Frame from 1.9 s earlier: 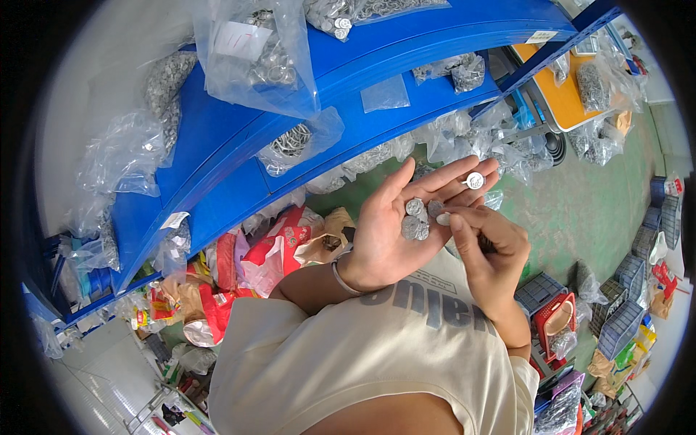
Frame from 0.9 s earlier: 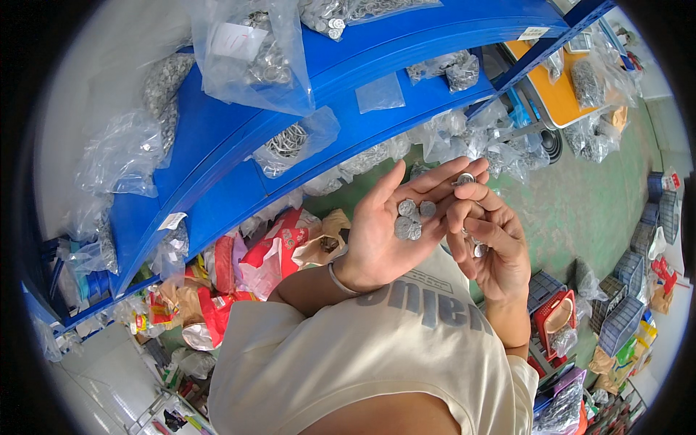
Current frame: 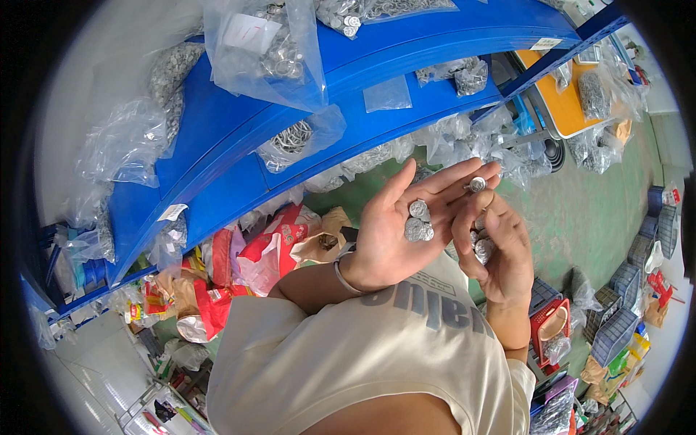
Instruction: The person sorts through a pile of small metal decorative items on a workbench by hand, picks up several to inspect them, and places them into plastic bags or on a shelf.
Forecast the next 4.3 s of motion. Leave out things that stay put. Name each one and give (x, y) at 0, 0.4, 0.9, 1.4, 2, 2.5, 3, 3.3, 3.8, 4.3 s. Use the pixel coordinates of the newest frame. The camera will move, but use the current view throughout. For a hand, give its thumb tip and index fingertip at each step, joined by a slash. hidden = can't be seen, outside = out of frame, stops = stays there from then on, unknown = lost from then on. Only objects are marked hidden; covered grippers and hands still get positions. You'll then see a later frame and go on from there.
round silver charm with stem: (477, 184) (475, 180) (473, 175) (473, 175) (466, 178) (463, 172) (458, 167) (449, 175) (430, 181) (416, 186)
handful of round silver discs: (419, 222) (417, 220) (414, 219) (415, 216) (413, 227) (415, 219) (414, 213) (414, 213) (383, 219) (395, 217)
right hand: (483, 215)/(468, 220) (430, 243)/(438, 224) (439, 250)/(443, 229) (431, 243)/(443, 230) (431, 219)/(433, 201) (469, 194)/(459, 194) (464, 198)/(450, 211) (431, 203)/(435, 192) (398, 208)/(398, 210) (397, 219)/(404, 207)

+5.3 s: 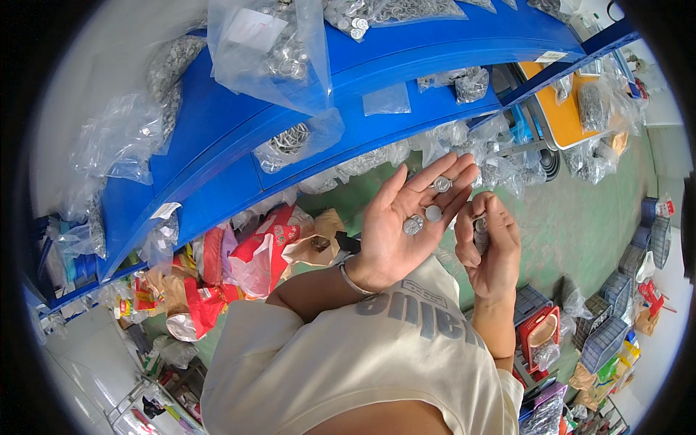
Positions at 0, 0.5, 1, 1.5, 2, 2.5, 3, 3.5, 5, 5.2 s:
handful of round silver discs: (414, 224) (414, 226) (416, 230) (417, 226) (420, 222) (417, 226) (416, 233) (418, 237) outside hidden
small clear bag of silver discs: (346, 16) (346, 16) (346, 16) (346, 16) (346, 16) (346, 16) (346, 16) (346, 16) (354, 2) outside
left hand: (403, 166)/(456, 153) (401, 166)/(460, 153) (404, 166)/(466, 156) (407, 164)/(468, 155) (403, 160)/(467, 152) (400, 162)/(468, 155) (400, 164)/(473, 161) (395, 163)/(468, 160) outside outside
right hand: (493, 199)/(479, 216) (457, 210)/(447, 207) (468, 204)/(457, 199) (423, 240)/(429, 214) (438, 247)/(437, 232) (423, 250)/(430, 228) (423, 237)/(428, 213) (425, 255)/(441, 218) outside outside

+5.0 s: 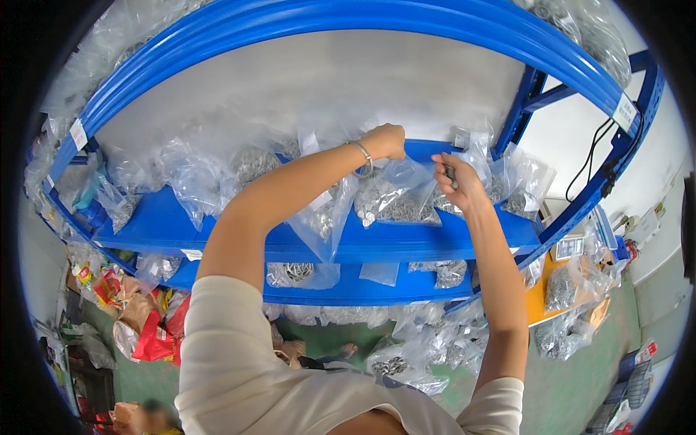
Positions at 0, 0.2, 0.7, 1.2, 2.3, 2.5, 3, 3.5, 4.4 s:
round silver charm with stem: hidden hidden hidden hidden (323, 325) (314, 380) hidden hidden hidden
small clear bag of silver discs: (377, 194) (376, 191) (372, 194) (373, 195) (365, 212) hidden hidden hidden hidden
left hand: (394, 156)/(388, 151) (386, 154)/(381, 150) (385, 152)/(375, 157) (384, 151)/(377, 155) (320, 319)/(342, 309) (295, 359)/(328, 360) (213, 433)/(221, 422) outside/(162, 434) (92, 397)/(94, 397)
right hand: (440, 160)/(432, 166) (404, 176)/(410, 184) (407, 184)/(413, 186) (384, 162)/(381, 163) (406, 383)/(405, 381) (378, 379)/(377, 374) outside (155, 434)/(155, 432) (89, 393)/(89, 393)

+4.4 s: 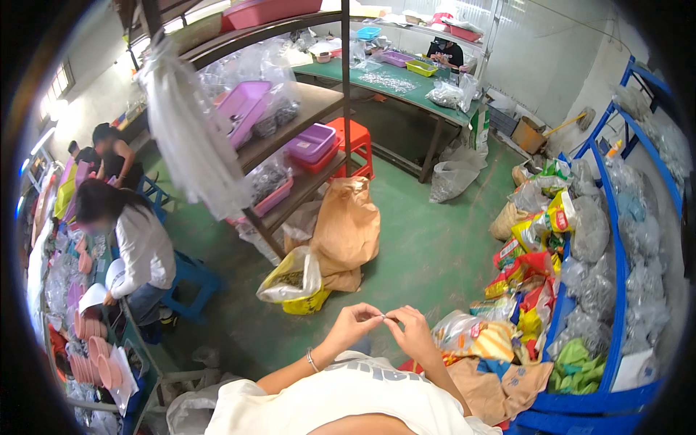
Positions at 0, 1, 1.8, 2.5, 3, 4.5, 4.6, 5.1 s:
left hand: (379, 320)/(379, 318) (400, 120)/(398, 121) (394, 90)/(393, 91) (361, 87)/(359, 85) (365, 90)/(366, 85) (375, 91)/(377, 85) (376, 91)/(378, 85) (378, 83)/(381, 80)
right hand: (388, 322)/(390, 318) (440, 109)/(440, 111) (443, 94)/(444, 96) (436, 89)/(439, 89) (389, 92)/(395, 89) (391, 97)/(401, 93) (393, 96)/(402, 92) (396, 93)/(399, 91)

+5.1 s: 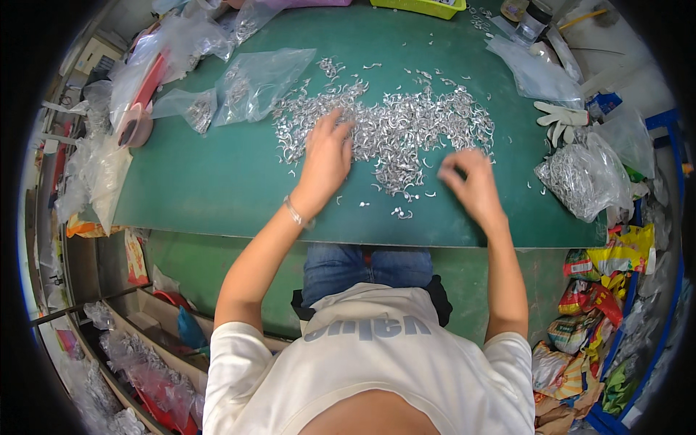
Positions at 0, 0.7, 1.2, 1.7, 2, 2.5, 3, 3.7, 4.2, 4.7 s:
handful of small metal pieces: hidden hidden hidden hidden hidden (320, 186) (329, 189) (338, 183) (352, 191) (368, 202)
left hand: (354, 144)/(357, 126) (399, 191)/(400, 176) (375, 196)/(386, 189) (343, 184)/(338, 174) (334, 181)/(332, 175) (336, 178)/(338, 177) (342, 181)/(344, 175) (353, 178)/(357, 173) (353, 185)/(367, 177) (357, 178)/(383, 174)
right hand: (445, 172)/(450, 161) (438, 167)/(440, 161) (412, 165)/(409, 156) (405, 169)/(404, 158) (391, 169)/(394, 164) (429, 157)/(422, 154) (402, 177)/(400, 171) (432, 161)/(427, 155) (441, 166)/(439, 161) (441, 169)/(430, 162)

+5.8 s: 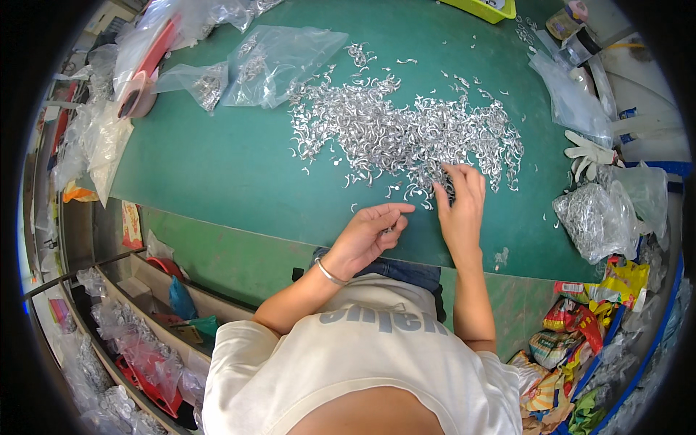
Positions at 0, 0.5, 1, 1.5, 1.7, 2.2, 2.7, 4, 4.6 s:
handful of small metal pieces: hidden hidden hidden (391, 185) (391, 188) hidden hidden (447, 177) hidden
left hand: (397, 211)/(412, 210) (424, 184)/(429, 170) (416, 174)/(414, 168) (398, 171)/(406, 170) (398, 174)/(408, 169) (417, 181)/(428, 175) (419, 181)/(430, 177) (444, 149)/(461, 152) (459, 125)/(456, 122)
right hand: (442, 185)/(447, 170) (468, 186)/(470, 177) (460, 177)/(466, 176) (464, 178)/(470, 178) (464, 178)/(469, 179) (483, 165)/(481, 162) (468, 147)/(473, 144) (460, 173)/(448, 162) (512, 121)/(506, 113)

